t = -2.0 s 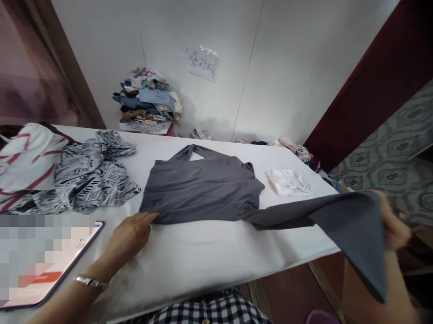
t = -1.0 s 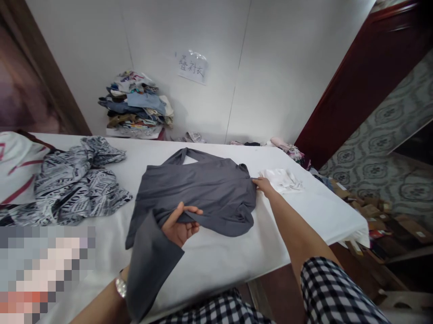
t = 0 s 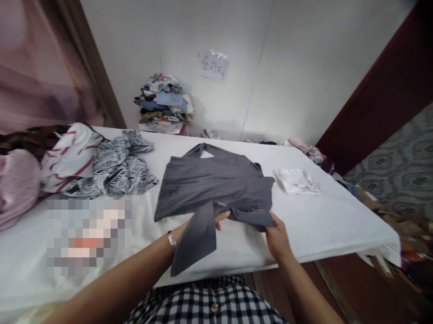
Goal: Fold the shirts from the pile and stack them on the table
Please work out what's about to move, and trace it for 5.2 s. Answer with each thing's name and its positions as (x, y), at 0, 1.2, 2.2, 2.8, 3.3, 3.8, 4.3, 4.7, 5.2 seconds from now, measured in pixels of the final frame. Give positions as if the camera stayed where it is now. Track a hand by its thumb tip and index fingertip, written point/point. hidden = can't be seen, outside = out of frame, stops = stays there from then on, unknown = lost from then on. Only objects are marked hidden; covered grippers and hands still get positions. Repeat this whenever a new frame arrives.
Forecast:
gray long-sleeved shirt: (215, 187) (210, 174) (214, 175) (212, 174) (211, 173) (213, 175) stops
left hand: (233, 214)/(230, 216) (178, 168)/(176, 172) (166, 185)/(171, 178) (181, 183)/(183, 178) (204, 179)/(202, 180) (189, 172)/(182, 169) (185, 172)/(183, 164) (199, 173)/(200, 169) (203, 165)/(205, 165)
right hand: (259, 219)/(256, 212) (255, 155)/(253, 158) (262, 178)/(261, 183) (266, 157)/(264, 159) (252, 173)/(251, 168) (249, 177)/(252, 179) (250, 174)/(251, 176) (249, 173)/(249, 175) (250, 168)/(251, 170)

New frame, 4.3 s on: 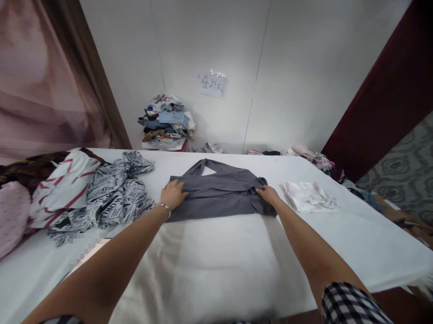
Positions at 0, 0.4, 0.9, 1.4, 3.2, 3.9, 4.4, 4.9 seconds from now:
left hand: (187, 193)/(185, 184) (201, 193)/(203, 188) (206, 184)/(208, 183) (202, 169)/(203, 169) (177, 201)/(176, 197) (193, 215)/(193, 205) (180, 216)/(187, 216) (170, 218)/(181, 212)
right hand: (257, 190)/(259, 193) (256, 189)/(256, 192) (257, 185)/(257, 186) (262, 191)/(261, 193) (265, 193)/(261, 192) (260, 198)/(256, 192) (260, 198)/(255, 197) (262, 207)/(258, 206)

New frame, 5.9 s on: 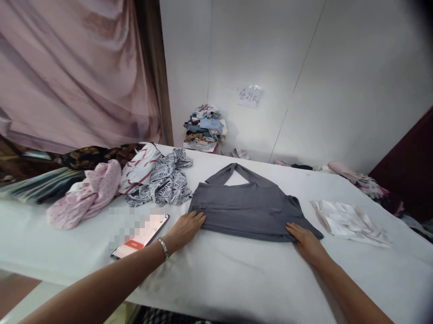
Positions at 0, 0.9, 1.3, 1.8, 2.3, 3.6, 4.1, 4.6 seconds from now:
gray long-sleeved shirt: (245, 211) (240, 211) (239, 206) (238, 204) (237, 207) (247, 215) stops
left hand: (194, 224)/(205, 221) (217, 166)/(217, 165) (230, 140)/(233, 133) (224, 142)/(235, 135) (244, 139)/(252, 138) (207, 192)/(210, 194) (208, 196)/(209, 200) (204, 197)/(205, 201)
right hand: (302, 244)/(283, 229) (262, 225)/(259, 212) (262, 191)/(265, 178) (251, 174)/(251, 163) (238, 173)/(239, 167) unknown

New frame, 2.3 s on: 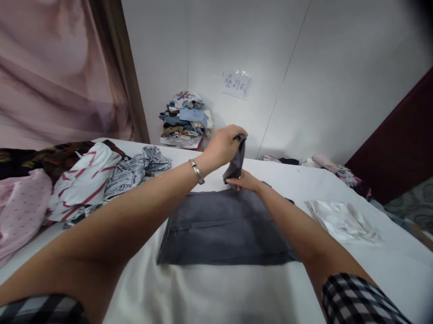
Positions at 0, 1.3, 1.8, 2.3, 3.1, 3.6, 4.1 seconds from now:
gray long-sleeved shirt: (230, 227) (241, 230) (241, 233) (239, 237) (239, 234) (238, 228) (241, 232)
left hand: (236, 139)/(246, 137) (190, 205)/(195, 206) (191, 212)/(193, 216) (186, 213)/(188, 217) (242, 255)/(242, 251) (203, 236)/(198, 223) (178, 251)/(185, 243)

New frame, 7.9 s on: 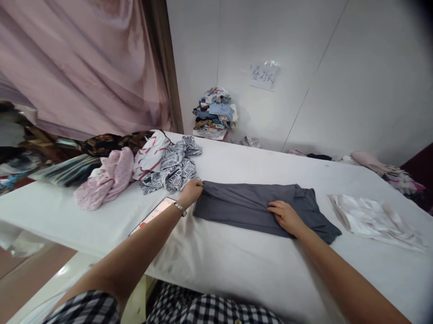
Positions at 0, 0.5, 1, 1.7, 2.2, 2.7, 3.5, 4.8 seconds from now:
gray long-sleeved shirt: (257, 208) (250, 205) (251, 204) (255, 205) (267, 211) (271, 210) (283, 210) (272, 212)
left hand: (200, 189)/(204, 191) (210, 186)/(209, 183) (226, 194)/(228, 187) (220, 192)/(220, 184) (205, 191)/(202, 196) (214, 186)/(212, 186) unknown
right hand: (276, 213)/(265, 211) (285, 202)/(279, 201) (298, 192)/(294, 192) (268, 193)/(271, 185) (243, 211)/(245, 200) (261, 196)/(258, 187) (268, 190)/(268, 180) (286, 204)/(289, 189)

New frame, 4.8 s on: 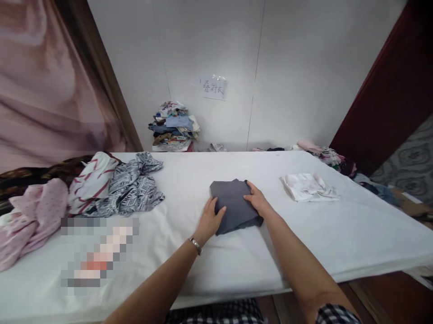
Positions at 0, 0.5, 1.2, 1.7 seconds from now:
left hand: (223, 206)/(218, 198) (227, 193)/(224, 184) (229, 190)/(225, 185) unknown
right hand: (245, 195)/(246, 181) (241, 195)/(239, 182) (239, 197)/(246, 189) (247, 195)/(253, 190)

